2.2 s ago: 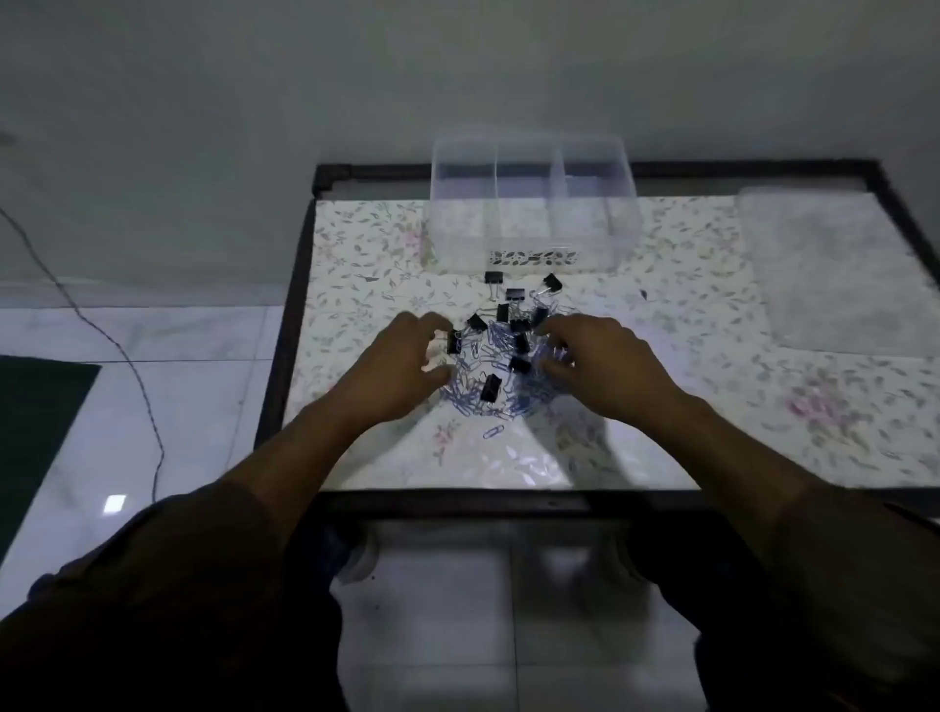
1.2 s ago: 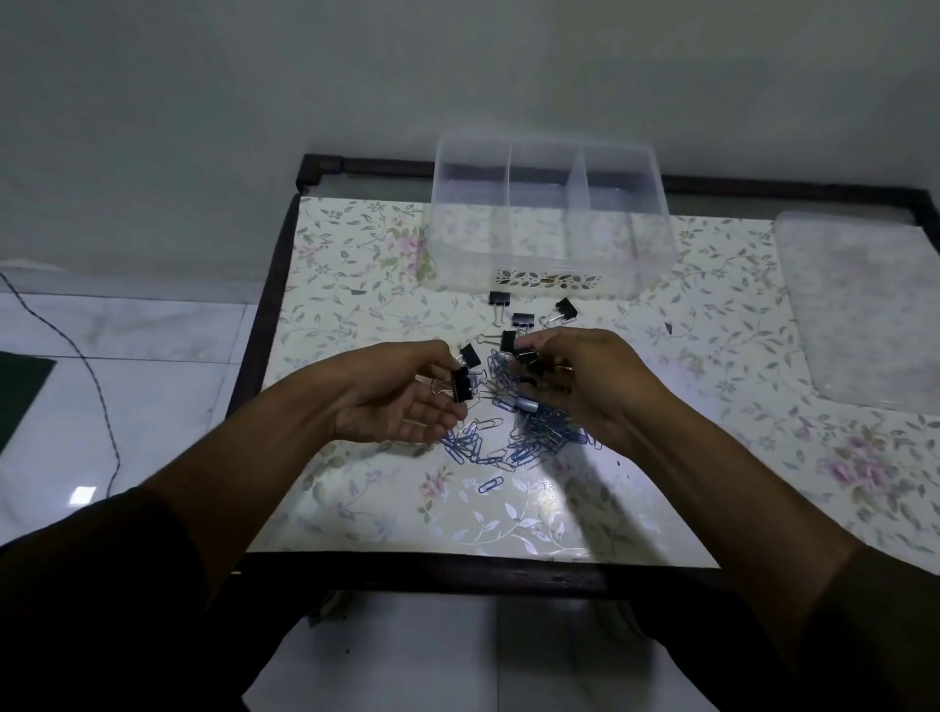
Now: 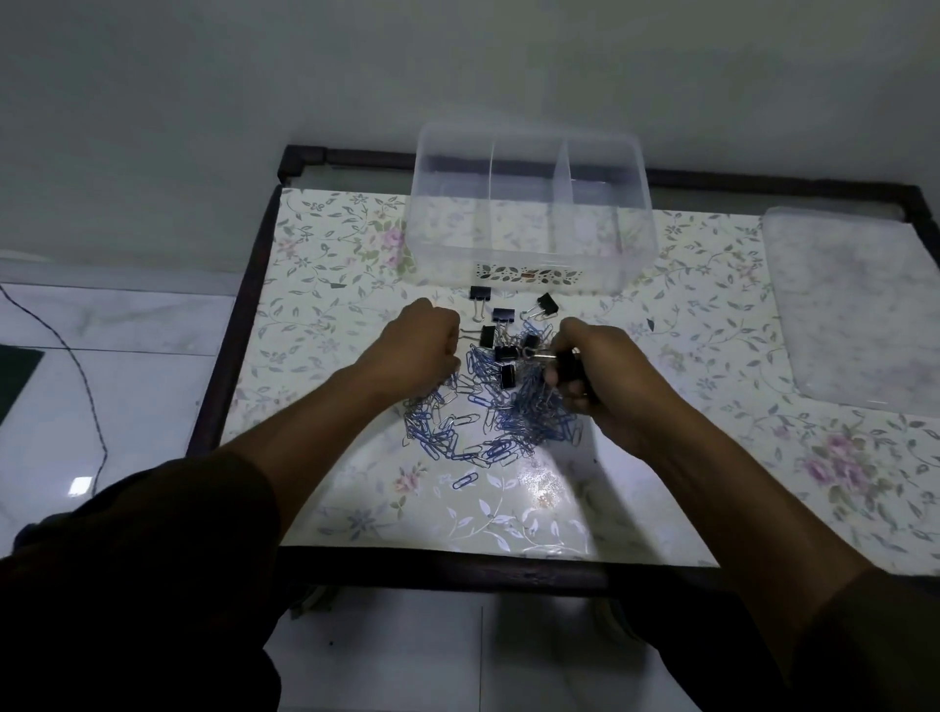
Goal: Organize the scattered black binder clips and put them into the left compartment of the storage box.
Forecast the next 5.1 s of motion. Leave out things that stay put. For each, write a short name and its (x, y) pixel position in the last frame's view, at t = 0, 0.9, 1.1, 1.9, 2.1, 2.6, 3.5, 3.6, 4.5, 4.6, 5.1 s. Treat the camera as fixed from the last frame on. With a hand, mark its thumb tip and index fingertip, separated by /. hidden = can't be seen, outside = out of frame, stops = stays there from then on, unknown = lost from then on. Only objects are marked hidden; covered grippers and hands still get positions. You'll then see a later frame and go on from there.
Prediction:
black binder clip: hidden (430, 351) (474, 363) (672, 417) stops
black binder clip: (567, 366) (543, 353) (572, 360) (694, 391) (689, 387) (675, 378) stops
black binder clip: (480, 294) (480, 294) (480, 294) (480, 294) (480, 294) (480, 294) (483, 294) (488, 294) (466, 305) (440, 323) hidden
black binder clip: (488, 336) (488, 336) (488, 336) (488, 336) (488, 336) (488, 336) (454, 328) hidden hidden hidden hidden
black binder clip: (505, 354) (505, 354) (505, 354) (505, 354) (505, 354) (505, 354) (505, 354) (505, 354) (505, 354) (505, 354) (499, 336)
black binder clip: (532, 342) (532, 342) (532, 342) (532, 342) (532, 342) (526, 348) (557, 330) (556, 324) hidden hidden hidden
left hand: (454, 360)/(447, 355) (434, 360)/(435, 355) (441, 332)/(450, 351) (682, 360)/(664, 386) (541, 331)/(534, 333) (468, 334)/(482, 312) (474, 310)/(476, 301) (491, 308)/(485, 303) (464, 310)/(442, 315) (439, 320)/(413, 330) (384, 354)/(356, 361)
right hand: (556, 349)/(563, 359) (510, 361)/(521, 370) (497, 378)/(510, 373) (733, 369)/(745, 381) (632, 360)/(654, 357) (543, 363)/(537, 358) (548, 319)/(541, 339) (540, 332)/(532, 350) (512, 320)/(522, 323) (507, 317)/(515, 319) (488, 338)/(496, 328)

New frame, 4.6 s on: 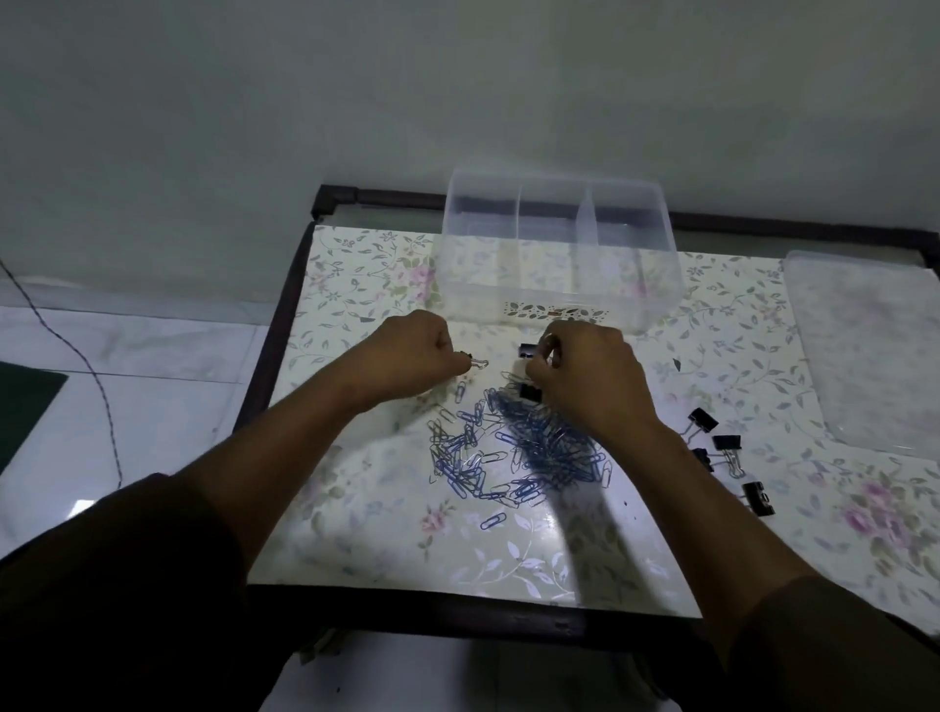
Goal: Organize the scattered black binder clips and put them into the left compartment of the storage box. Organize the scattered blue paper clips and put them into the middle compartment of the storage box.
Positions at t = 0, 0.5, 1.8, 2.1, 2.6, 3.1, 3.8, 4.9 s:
black binder clip: hidden hidden (571, 346) (567, 351) (395, 443) hidden hidden hidden
black binder clip: (527, 351) (527, 351) hidden (527, 358) (355, 444) hidden hidden hidden
black binder clip: (530, 392) (525, 373) hidden hidden hidden hidden hidden hidden
bunch of blue paper clips: hidden hidden hidden hidden hidden (549, 414) (563, 401) (560, 275)
left hand: (467, 357)/(440, 366) (412, 390)/(383, 396) (521, 359)/(556, 344) (515, 359)/(526, 350) (341, 420)/(361, 426) (502, 465)/(498, 391) (543, 410)/(555, 401) (547, 287)/(547, 267)
right hand: (534, 355)/(541, 357) (514, 375)/(522, 365) (586, 359)/(576, 347) (566, 358)/(563, 353) (382, 458)/(385, 435) (579, 459)/(605, 391) (580, 413)/(561, 400) (596, 288)/(587, 269)

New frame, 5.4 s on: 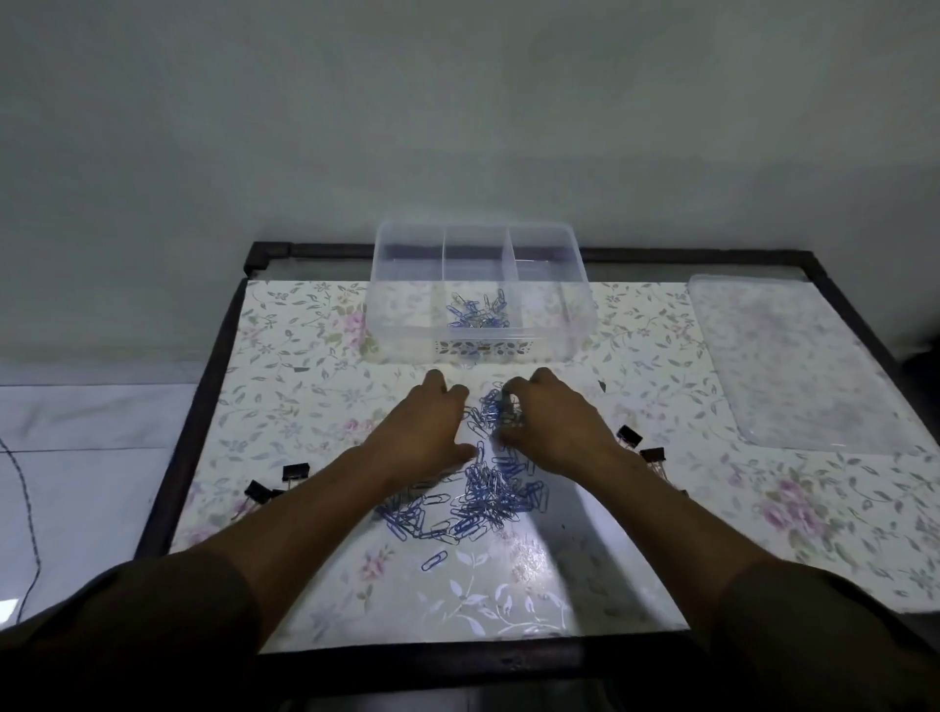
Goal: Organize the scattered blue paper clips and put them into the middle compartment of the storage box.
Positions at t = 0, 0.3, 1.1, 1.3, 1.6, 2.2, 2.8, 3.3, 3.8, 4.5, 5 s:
bunch of blue paper clips: (493, 413) (491, 417) (491, 283) (487, 296) (488, 312) hidden hidden hidden hidden hidden hidden
bunch of blue paper clips: (492, 496) (492, 496) (492, 496) (492, 496) (492, 496) (492, 496) (490, 467) (489, 413) (485, 309) (485, 309) hidden
left hand: (473, 449)/(457, 406) (473, 427)/(487, 417) (486, 297)/(493, 285) (482, 307)/(488, 295) (474, 313)/(477, 284) (445, 555)/(433, 473) (475, 483)/(480, 476) (479, 417)/(489, 414) (485, 316)/(479, 293) (443, 501)/(411, 443) (409, 447)/(399, 416)
right hand: (499, 432)/(509, 395) (500, 422)/(496, 420) (502, 294)/(498, 293) (493, 304)/(490, 301) (502, 306)/(496, 292) (512, 519)/(511, 464) (503, 474)/(493, 470) (501, 406)/(490, 403) (507, 303)/(498, 287) (513, 498)/(520, 435) (426, 553)/(427, 509)

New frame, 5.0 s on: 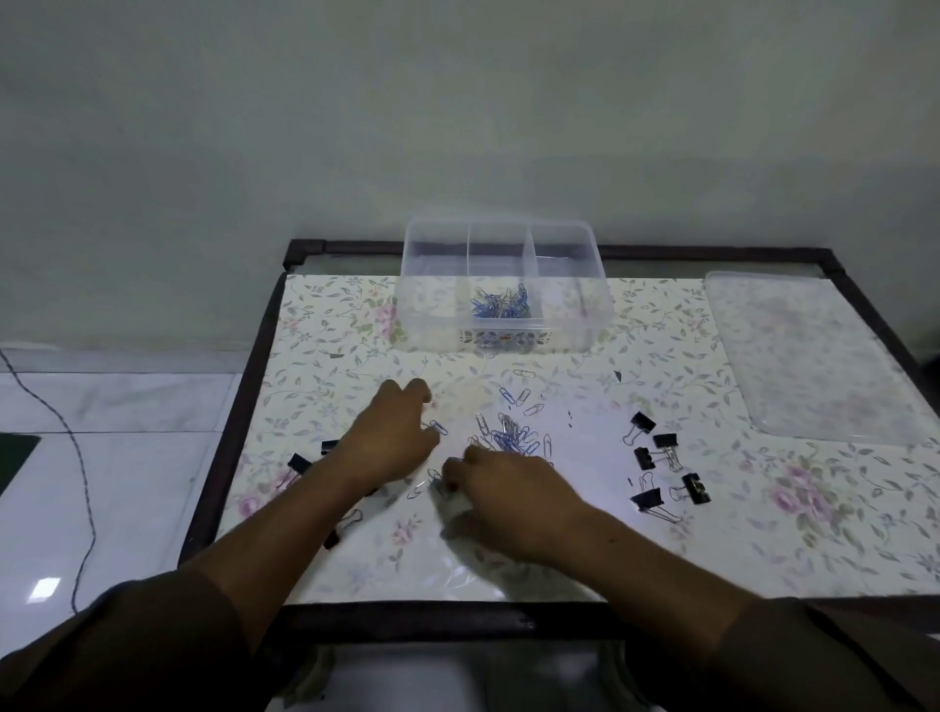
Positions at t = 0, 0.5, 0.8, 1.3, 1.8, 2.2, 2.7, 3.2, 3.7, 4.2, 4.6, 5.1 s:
bunch of blue paper clips: (507, 437) (507, 437) (507, 437) (507, 437) (507, 437) (515, 455) (515, 425) (523, 271) (503, 302) (503, 302) hidden hidden
left hand: (436, 426)/(427, 398) (457, 433)/(466, 424) (417, 406)/(420, 400) (499, 464)/(493, 432) (468, 484)/(479, 449) (503, 476)/(495, 429) (492, 430)/(515, 408) (510, 286)/(525, 269) (481, 342)/(477, 323) (513, 462)/(503, 425) (509, 431)/(493, 371) (481, 477)/(475, 417)
right hand: (452, 519)/(452, 481) (509, 459)/(495, 455) (460, 515)/(429, 507) (547, 400)/(534, 381) (525, 460)/(516, 437) (527, 476)/(520, 429) (533, 431)/(520, 426) (537, 283)/(528, 275) (551, 329)/(539, 321) (543, 396)/(518, 385) (570, 433)/(559, 417) (525, 464)/(522, 422)

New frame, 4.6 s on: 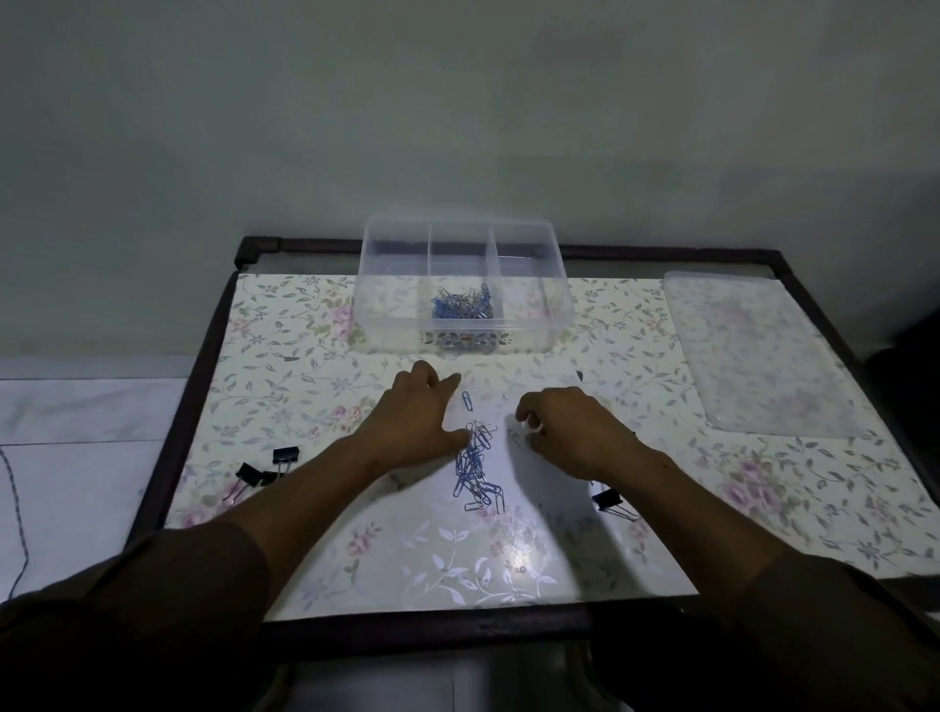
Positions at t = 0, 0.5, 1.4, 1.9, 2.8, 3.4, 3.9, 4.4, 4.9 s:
bunch of blue paper clips: (474, 467) (474, 467) (473, 408) (471, 285) (462, 305) hidden hidden hidden hidden
small bunch of blue paper clips: hidden hidden (471, 477) (471, 477) (472, 479) (483, 487) (481, 474) (475, 403) (467, 301)
left hand: (471, 434)/(455, 373) (443, 482)/(437, 421) (473, 412)/(476, 395) (464, 292)/(469, 280) (481, 507)/(467, 452) (469, 483)/(469, 484) (447, 482)/(458, 493) (460, 414)/(472, 414) (450, 296)/(455, 278)
right hand: (532, 434)/(522, 418) (488, 467)/(485, 424) (480, 413)/(477, 408) (479, 295)/(476, 288) (495, 481)/(477, 465) (500, 479)/(503, 481) (496, 480)/(489, 485) (492, 411)/(487, 414) (491, 298)/(486, 289)

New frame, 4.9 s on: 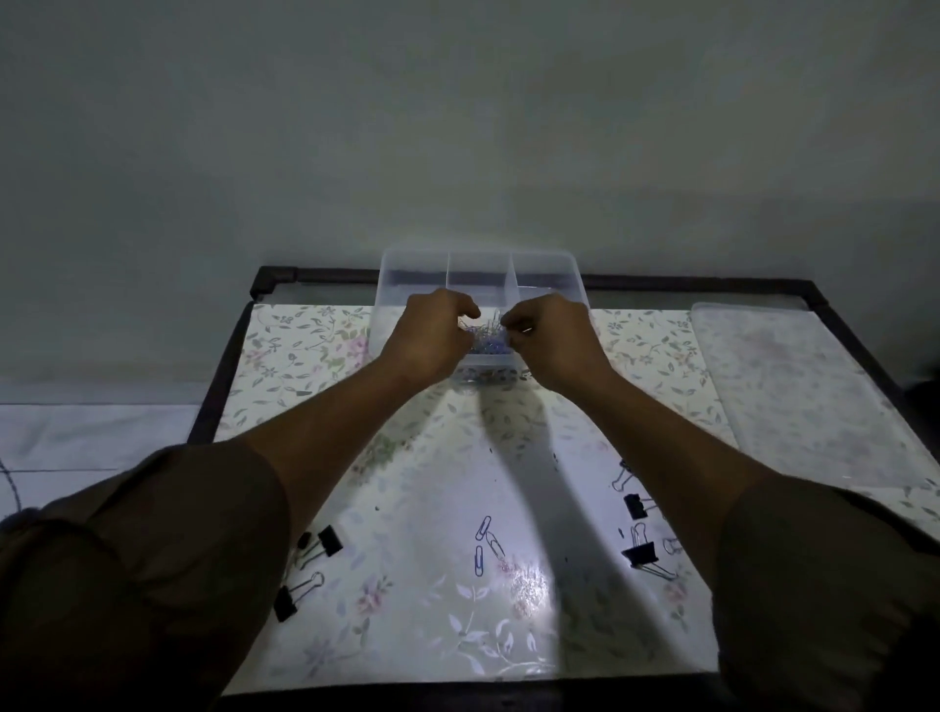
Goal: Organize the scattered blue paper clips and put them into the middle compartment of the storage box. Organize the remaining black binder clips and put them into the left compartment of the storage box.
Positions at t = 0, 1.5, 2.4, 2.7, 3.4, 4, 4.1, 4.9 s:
blue paper clip: (479, 559) (477, 523) (469, 518) (471, 400) hidden hidden hidden hidden
pair of blue paper clips: (489, 536) (517, 525) (510, 425) (507, 388) hidden hidden hidden hidden
bunch of black binder clips: (305, 558) (305, 558) (305, 558) (305, 558) (305, 558) (228, 600) (223, 602) (238, 606)
left hand: (468, 331)/(474, 313) (467, 527)/(455, 530) (457, 524)/(446, 530) (462, 407)/(460, 416) (412, 411)/(408, 398) (288, 637)/(249, 563) (284, 621)/(260, 565) (305, 575)/(310, 552)
right hand: (511, 333)/(506, 324) (542, 517)/(523, 512) (524, 532)/(520, 533) (511, 392)/(520, 408) (467, 411)/(466, 406) (313, 586)/(318, 535) (310, 578)/(308, 551) (328, 557)/(313, 543)

